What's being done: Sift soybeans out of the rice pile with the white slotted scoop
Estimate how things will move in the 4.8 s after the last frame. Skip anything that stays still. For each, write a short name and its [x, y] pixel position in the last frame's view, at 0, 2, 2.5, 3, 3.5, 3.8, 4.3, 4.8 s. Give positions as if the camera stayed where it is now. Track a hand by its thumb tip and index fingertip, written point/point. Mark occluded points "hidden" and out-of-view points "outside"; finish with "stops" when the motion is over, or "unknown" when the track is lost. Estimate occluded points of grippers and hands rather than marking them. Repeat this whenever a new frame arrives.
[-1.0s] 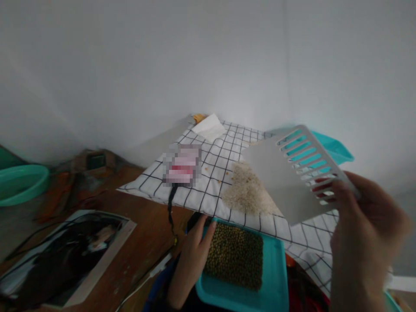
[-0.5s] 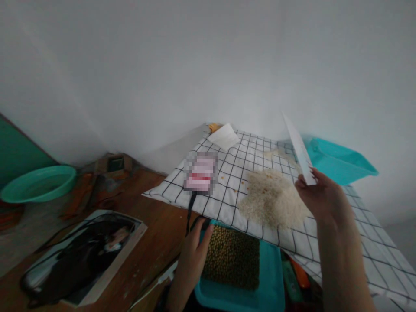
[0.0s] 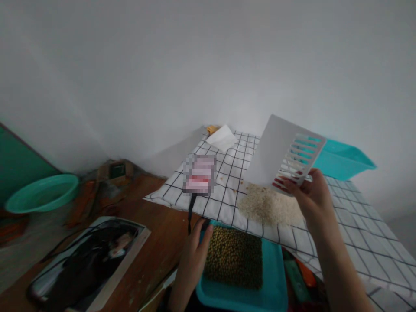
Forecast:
white slotted scoop: [283, 156] [282, 168] [271, 171] [270, 185] [269, 197] [275, 186] [270, 198] [278, 168]
teal tray of beans: [240, 267] [230, 251] stops
left hand: [209, 225]/[206, 219] [200, 221]/[202, 217] [201, 219]/[203, 214] [200, 220]/[203, 216] stops
right hand: [283, 178]/[296, 172] [276, 192]/[280, 187] [269, 198]/[272, 192] [267, 214]/[272, 203] [271, 226]/[274, 216] [275, 213]/[279, 202] [271, 229]/[275, 215] [276, 189]/[281, 185]

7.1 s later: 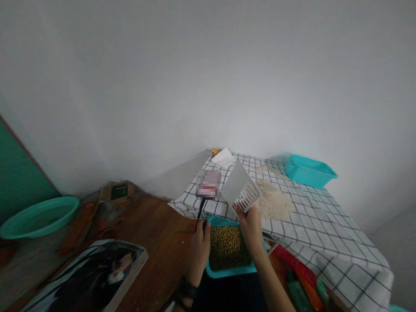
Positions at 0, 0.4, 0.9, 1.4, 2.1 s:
white slotted scoop: [240, 188] [243, 196] [246, 203] [276, 213] [310, 222]
teal tray of beans: [231, 248] [231, 248] [232, 248] [234, 247] [242, 250]
left hand: [207, 223]/[207, 220] [207, 224]/[208, 220] [207, 224]/[208, 220] [207, 223]/[207, 220] [216, 225]/[215, 221]
right hand: [238, 206]/[237, 204] [240, 214]/[240, 214] [242, 222]/[243, 223] [271, 238]/[271, 235] [329, 237]/[327, 233]

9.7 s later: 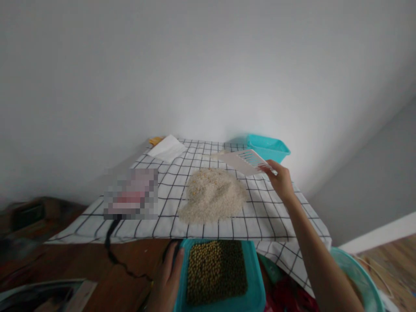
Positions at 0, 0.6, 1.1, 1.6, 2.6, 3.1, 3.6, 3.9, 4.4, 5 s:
white slotted scoop: [246, 161] [262, 177] [270, 186] [267, 185] [277, 199] [277, 212] [278, 213] [279, 214] [277, 216] [276, 211]
left hand: [175, 261]/[181, 251] [178, 255]/[180, 244] [179, 259]/[183, 248] [182, 256]/[183, 247] [182, 260]/[186, 248] stops
right hand: [262, 166]/[259, 167] [281, 179]/[278, 179] [293, 188]/[289, 187] [290, 188]/[286, 188] [302, 203]/[298, 200] [310, 214]/[302, 211] [313, 215]/[305, 213] [312, 220]/[305, 216] [312, 221]/[305, 217] [309, 219]/[302, 214]

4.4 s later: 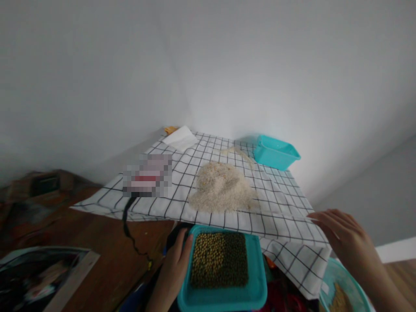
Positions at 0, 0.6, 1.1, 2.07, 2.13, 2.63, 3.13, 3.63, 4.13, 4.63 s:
white slotted scoop: [281, 216] [280, 211] [282, 217] [285, 233] [286, 235] [292, 230] [289, 232] [284, 228] [288, 232] [279, 246]
right hand: [316, 225]/[310, 220] [314, 222]/[307, 217] [318, 230]/[308, 224] [332, 252]/[316, 241] [333, 252]/[317, 242] [333, 254]/[323, 245] [336, 256]/[322, 247] [322, 247]/[311, 240] [325, 255]/[317, 246] [325, 266]/[309, 256]

